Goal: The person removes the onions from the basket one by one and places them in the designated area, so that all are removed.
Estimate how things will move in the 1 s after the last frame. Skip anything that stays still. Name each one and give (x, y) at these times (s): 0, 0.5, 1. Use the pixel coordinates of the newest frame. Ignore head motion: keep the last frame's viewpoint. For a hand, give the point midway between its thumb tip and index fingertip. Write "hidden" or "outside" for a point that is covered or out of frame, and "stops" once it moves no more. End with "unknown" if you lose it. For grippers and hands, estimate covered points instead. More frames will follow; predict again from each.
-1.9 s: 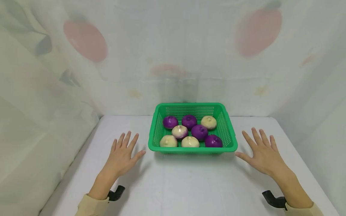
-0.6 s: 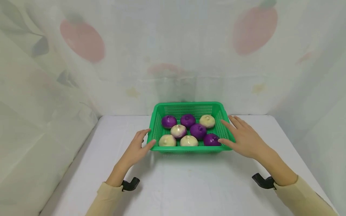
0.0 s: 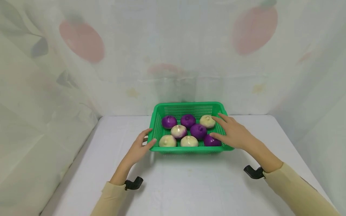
right hand: (208, 126) (202, 123) (196, 123)

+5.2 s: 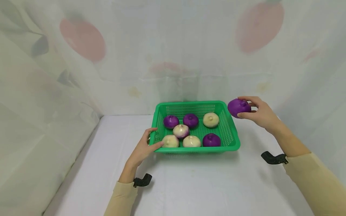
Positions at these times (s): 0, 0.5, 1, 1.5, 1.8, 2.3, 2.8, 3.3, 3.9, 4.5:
purple onion: (239, 108) (243, 109) (241, 116) (240, 122) stops
right hand: (236, 106) (239, 107) (237, 114) (236, 120) (235, 121) (238, 119) (239, 112) (235, 105) (223, 106) (210, 111)

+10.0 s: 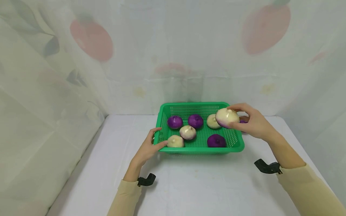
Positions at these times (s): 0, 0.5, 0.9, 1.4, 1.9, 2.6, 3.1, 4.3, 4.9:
white onion with purple base: (227, 118) (244, 111) (254, 107) (260, 108) (263, 114) (262, 122) stops
right hand: (225, 118) (243, 110) (254, 105) (259, 106) (262, 112) (260, 120) (258, 121) (258, 109) (247, 107)

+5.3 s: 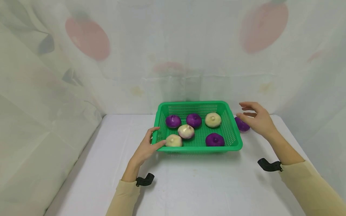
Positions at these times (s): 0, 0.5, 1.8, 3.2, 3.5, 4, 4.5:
dark purple onion: (215, 141) (215, 141) (215, 141) (214, 140) (213, 140) (213, 136) (214, 131)
right hand: (237, 109) (229, 113) (210, 133) (206, 141) (205, 142) (205, 138) (207, 133)

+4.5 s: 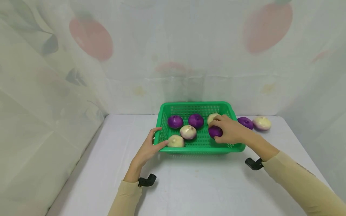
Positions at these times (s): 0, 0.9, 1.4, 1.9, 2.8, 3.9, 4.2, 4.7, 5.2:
dark purple onion: (217, 132) (232, 125) (244, 122) (256, 122) (265, 128) (268, 137) stops
right hand: (210, 134) (226, 127) (237, 123) (248, 122) (259, 128) (262, 134) (262, 135) (262, 134) (262, 128)

